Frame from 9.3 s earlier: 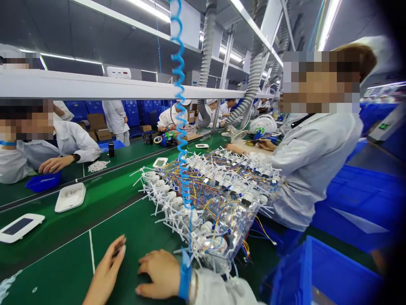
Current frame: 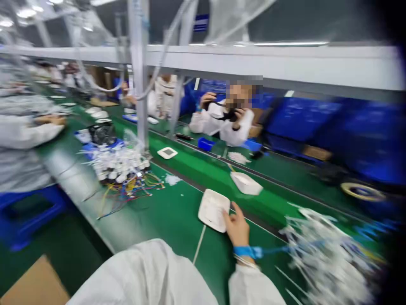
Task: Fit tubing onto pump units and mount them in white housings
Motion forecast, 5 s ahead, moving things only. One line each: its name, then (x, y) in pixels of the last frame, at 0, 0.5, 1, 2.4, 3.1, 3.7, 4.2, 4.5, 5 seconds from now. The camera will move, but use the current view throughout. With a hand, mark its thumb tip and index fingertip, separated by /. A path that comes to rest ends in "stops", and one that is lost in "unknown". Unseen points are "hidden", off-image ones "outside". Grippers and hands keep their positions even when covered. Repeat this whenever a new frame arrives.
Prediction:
white plastic housing: (214, 210) (207, 215) (208, 216) (214, 225) stops
pump unit with tubing and wires: hidden hidden hidden (129, 242) (252, 223) (239, 232) (232, 230) (224, 220) (228, 221)
right hand: (223, 210)/(231, 202) (217, 212)/(221, 202) (217, 213)/(221, 204) (178, 195)/(176, 198) (267, 212)/(265, 214) (260, 213)/(259, 210) (255, 213)/(251, 207) (269, 207)/(250, 202) (269, 205)/(244, 192)

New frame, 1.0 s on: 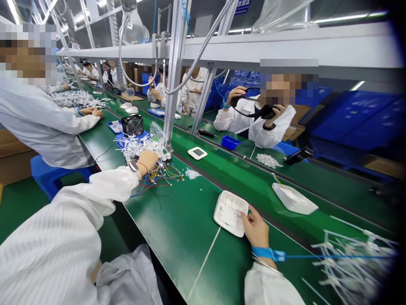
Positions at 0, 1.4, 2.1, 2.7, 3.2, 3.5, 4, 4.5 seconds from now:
white plastic housing: (231, 213) (240, 219) stops
pump unit with tubing and wires: hidden (167, 212) (290, 219) (273, 225) (265, 223) (256, 213) (261, 214) (263, 216)
left hand: (156, 158)/(154, 161) (174, 191)/(173, 185) (305, 211)/(311, 209) (297, 214)/(302, 212) (291, 216)/(291, 214) (283, 203)/(286, 203) (279, 199)/(288, 198) (282, 204)/(295, 201)
right hand: (242, 212)/(246, 205) (200, 188)/(198, 191) (311, 212)/(308, 213) (301, 211)/(300, 209) (294, 211)/(290, 205) (313, 208)/(289, 201) (314, 205)/(282, 190) (299, 200)/(279, 191)

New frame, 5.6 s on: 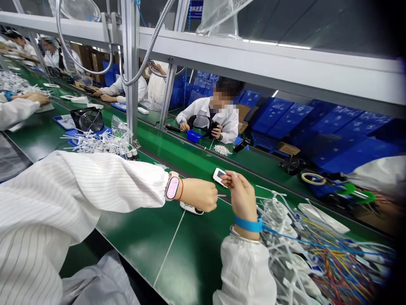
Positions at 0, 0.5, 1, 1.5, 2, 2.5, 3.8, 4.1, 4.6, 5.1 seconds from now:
white plastic housing: (192, 208) (192, 208) (192, 208) (194, 196) (191, 197) stops
pump unit with tubing and wires: (198, 208) (196, 191) (212, 179) (196, 185) stops
left hand: (211, 202)/(206, 202) (211, 181)/(207, 179) (223, 166)/(220, 163) (189, 181)/(188, 181) (188, 183)/(188, 183) (186, 186)/(187, 186) (185, 194)/(190, 183) stops
right hand: (233, 173)/(226, 172) (227, 175)/(210, 174) (213, 179)/(206, 178) (200, 188)/(200, 184) (195, 190)/(196, 187) (194, 191)/(196, 186) (189, 190)/(187, 190) (204, 188)/(204, 188) (200, 188)/(200, 189) (201, 189)/(200, 181)

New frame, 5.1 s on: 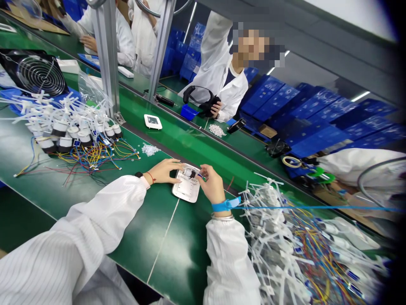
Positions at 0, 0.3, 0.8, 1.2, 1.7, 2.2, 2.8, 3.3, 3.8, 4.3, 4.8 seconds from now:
left hand: (180, 182)/(185, 170) (180, 183)/(184, 171) (180, 182)/(185, 170) (180, 183)/(185, 171) (180, 183)/(185, 171) (180, 182)/(186, 171) (183, 185)/(187, 165) (180, 188)/(184, 161) stops
right hand: (198, 176)/(198, 168) (198, 181)/(195, 180) (196, 182)/(193, 182) (196, 181)/(192, 180) (195, 184)/(194, 178) (194, 184)/(192, 184) (191, 182)/(191, 180) (183, 178)/(178, 174) stops

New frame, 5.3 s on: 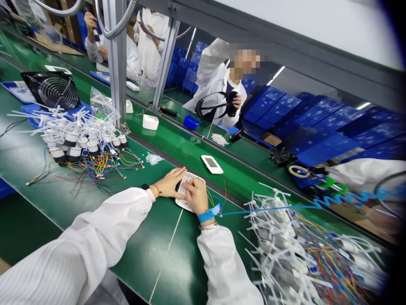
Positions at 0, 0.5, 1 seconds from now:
left hand: (184, 199)/(187, 171) (183, 192)/(186, 178) (186, 193)/(185, 183)
right hand: (188, 188)/(181, 185) (188, 188)/(181, 184) (201, 175)/(199, 170)

